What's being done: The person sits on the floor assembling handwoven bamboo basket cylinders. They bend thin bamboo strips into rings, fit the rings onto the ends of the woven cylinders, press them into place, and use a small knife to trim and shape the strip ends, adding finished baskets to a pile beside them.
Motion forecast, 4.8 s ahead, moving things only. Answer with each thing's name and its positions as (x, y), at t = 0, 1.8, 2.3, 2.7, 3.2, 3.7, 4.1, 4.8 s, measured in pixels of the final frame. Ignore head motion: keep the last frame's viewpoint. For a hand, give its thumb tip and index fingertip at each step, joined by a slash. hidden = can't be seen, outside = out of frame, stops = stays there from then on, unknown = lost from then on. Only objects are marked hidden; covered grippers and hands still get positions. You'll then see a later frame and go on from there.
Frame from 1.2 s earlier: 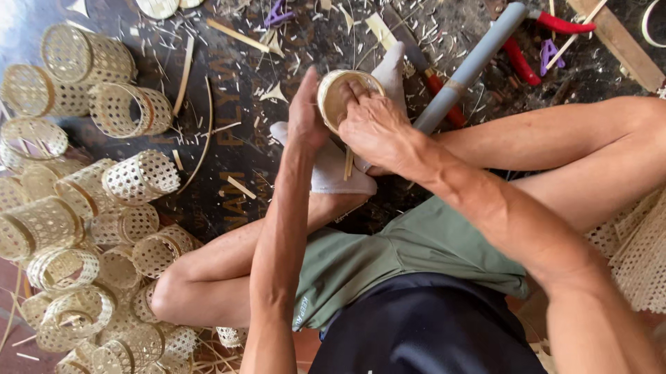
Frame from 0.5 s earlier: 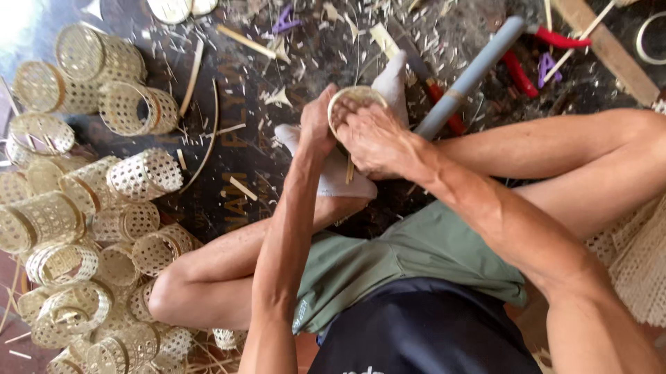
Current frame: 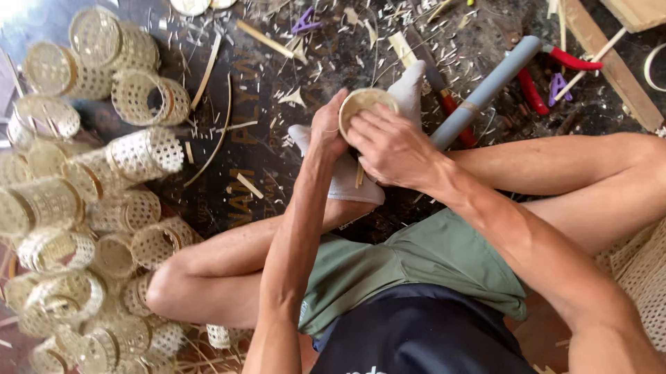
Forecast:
grey plastic pipe: (485, 93) hidden (330, 91) (315, 91) (319, 91) (320, 78) (319, 102) (328, 113)
left hand: (347, 77)/(364, 81) (391, 138)/(336, 87) (394, 132)/(334, 89) (389, 142)/(319, 93) (383, 152)/(327, 90) (385, 147)/(327, 88) (385, 144)/(326, 86) (383, 144)/(332, 84)

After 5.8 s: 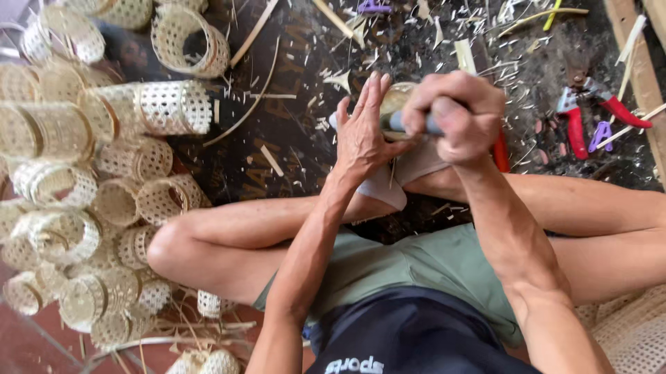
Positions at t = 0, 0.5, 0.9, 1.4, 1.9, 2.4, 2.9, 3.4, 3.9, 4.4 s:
small woven bamboo basket: (401, 110) (401, 113) (399, 127) (397, 110) stops
grey plastic pipe: (418, 123) (553, 127) (553, 127) (553, 127) (566, 111) outside (534, 123) stops
thin curved bamboo strip: (258, 101) (258, 101) (258, 101) (256, 100) (352, 149) (366, 175) (360, 169) (342, 167) (318, 187) (328, 188)
small dark metal snips: (547, 133) hidden hidden hidden hidden hidden hidden (474, 151) (430, 175) (426, 197)
left hand: (413, 144)/(380, 76) (375, 111)/(372, 96) (375, 139)/(371, 122) (276, 78)/(263, 70) (342, 150)/(347, 143) (373, 168)/(377, 160) (375, 158)/(376, 150) (385, 148)/(389, 134) (393, 165)/(391, 150) (397, 201)/(393, 193)
right hand: (456, 102)/(434, 102) (484, 69)/(499, 63) (440, 127)/(437, 119) (458, 112)/(455, 108) (516, 127)/(523, 109) (541, 138)/(561, 120) (518, 148)/(548, 118) (479, 170)/(478, 158) (439, 191)/(437, 175) (438, 229)/(422, 211)

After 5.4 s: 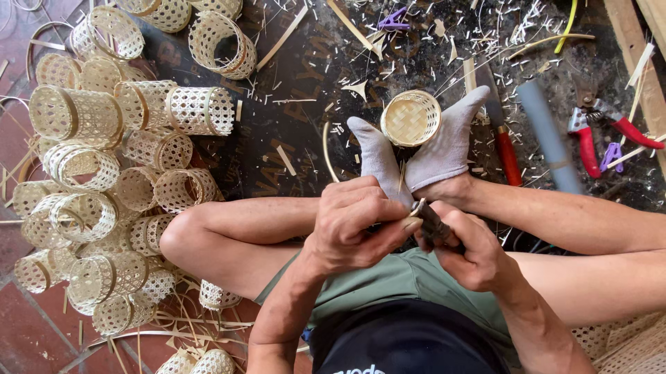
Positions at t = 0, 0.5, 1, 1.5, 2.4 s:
thin curved bamboo strip: (341, 185) (359, 180) (334, 146) (357, 178) (361, 186)
small dark metal snips: (434, 224) (461, 202) (425, 183) (446, 170) (444, 191)
left hand: (417, 222)/(402, 215) (324, 158)/(303, 132) (264, 100)/(281, 74) (394, 172)/(407, 149) (402, 186)/(413, 167)
right hand: (437, 244)/(427, 230) (452, 220)/(456, 214) (437, 207)/(432, 181) (463, 199)/(455, 163) (455, 215)/(447, 189)

